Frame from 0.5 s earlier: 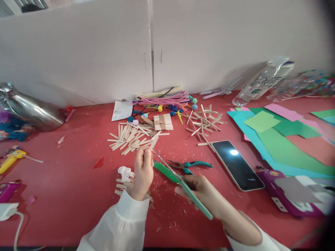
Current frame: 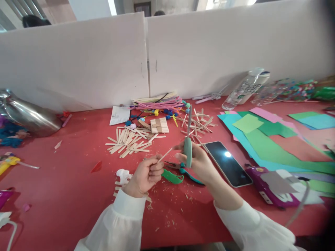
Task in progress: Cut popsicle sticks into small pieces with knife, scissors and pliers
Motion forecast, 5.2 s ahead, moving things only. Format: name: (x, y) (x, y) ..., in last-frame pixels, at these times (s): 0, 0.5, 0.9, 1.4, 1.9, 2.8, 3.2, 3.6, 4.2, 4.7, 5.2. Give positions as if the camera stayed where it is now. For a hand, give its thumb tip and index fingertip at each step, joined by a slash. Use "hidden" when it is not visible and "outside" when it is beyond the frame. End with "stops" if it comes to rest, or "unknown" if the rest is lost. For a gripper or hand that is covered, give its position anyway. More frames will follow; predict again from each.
scissors with pale green handles: (188, 141) (184, 147) (178, 156) (167, 175) (167, 175) (167, 175) (168, 176) (168, 175) (167, 172) (171, 172) (174, 172)
wooden popsicle stick: (163, 157) (164, 157) (148, 148) (140, 144) (141, 144) (142, 145) (142, 145) (143, 144) (144, 145) (147, 143) (148, 146)
left hand: (162, 161)/(158, 160) (162, 152)/(161, 156) (145, 145)/(146, 148) (136, 144)/(136, 146) (138, 146)/(135, 147) (138, 145)/(137, 145) (139, 145)/(138, 145) (141, 145)/(139, 145) (146, 146)/(142, 148) (146, 146)/(146, 148) (150, 149)/(148, 152)
right hand: (174, 156)/(180, 150) (171, 156)/(176, 154) (178, 162)/(173, 169) (167, 182)/(168, 188) (168, 182)/(169, 188) (165, 184)/(170, 187) (163, 182)/(171, 185) (163, 181)/(171, 185) (161, 179)/(175, 181) (163, 175)/(176, 183) (177, 179)/(180, 179)

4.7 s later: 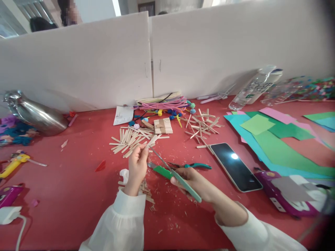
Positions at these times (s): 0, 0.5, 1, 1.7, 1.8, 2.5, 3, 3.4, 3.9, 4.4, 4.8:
scissors with pale green handles: (175, 174) (177, 174) (180, 182) (195, 177) (193, 172) (191, 145) stops
green utility knife: (164, 173) (164, 173) (164, 173) (164, 173) (164, 173) (164, 173) (182, 168) (198, 169) (198, 179) (200, 181) (200, 183)
wooden popsicle stick: (150, 144) (151, 146) (154, 147) (137, 141) (143, 145) (157, 172) (162, 176) (164, 174) (167, 178) (170, 180) (170, 180)
left hand: (149, 147)/(149, 148) (153, 150)/(152, 152) (155, 150)/(154, 151) (136, 145)/(134, 141) (143, 146)/(141, 142) (152, 167)/(149, 169) (157, 168)/(156, 164) (164, 173)/(158, 164) (171, 184)/(164, 164) (169, 185)/(170, 176) (173, 206)/(175, 181)
right hand: (166, 177)/(179, 185) (181, 181)/(184, 182) (185, 190)/(187, 192) (199, 186)/(200, 191) (198, 179)/(199, 180) (175, 168)/(174, 164) (185, 164)/(174, 152) (184, 169)/(182, 162) (176, 172)/(171, 173) (175, 171)/(171, 173) (174, 173)/(171, 175)

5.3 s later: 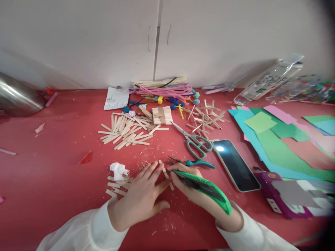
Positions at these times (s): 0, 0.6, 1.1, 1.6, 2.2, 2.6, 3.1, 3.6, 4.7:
green utility knife: (203, 187) (201, 189) (208, 191) (202, 195) (205, 183) (207, 190) (206, 191) (198, 187) (203, 189)

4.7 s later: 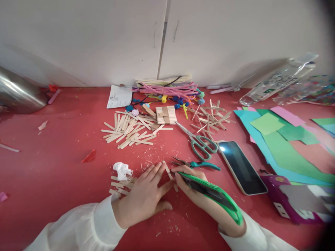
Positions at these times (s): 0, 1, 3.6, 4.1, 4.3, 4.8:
green utility knife: (211, 192) (212, 193) (199, 179) (199, 179) (201, 179) (206, 186)
right hand: (179, 173)/(172, 174) (180, 173)/(172, 174) (171, 171)/(170, 173) (171, 172)/(170, 173) (174, 171)/(172, 177) (175, 174)/(174, 182)

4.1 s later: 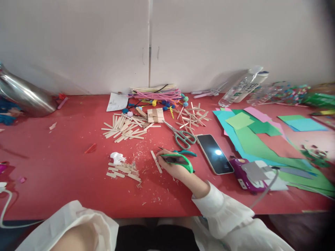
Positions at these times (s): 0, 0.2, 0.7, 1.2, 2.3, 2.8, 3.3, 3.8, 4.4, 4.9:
green utility knife: (177, 161) (178, 161) (180, 163) (180, 174) (182, 176) stops
right hand: (156, 156)/(156, 158) (158, 156)/(157, 161) (157, 156)/(158, 163) (158, 159)/(155, 166) (163, 163)/(158, 162) stops

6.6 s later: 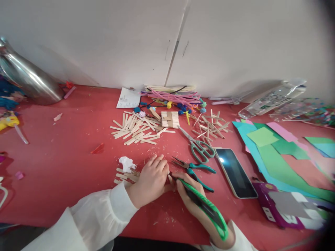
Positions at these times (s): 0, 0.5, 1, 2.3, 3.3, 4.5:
green utility knife: (204, 205) (207, 206) (202, 198) (206, 205) (202, 208) (205, 207)

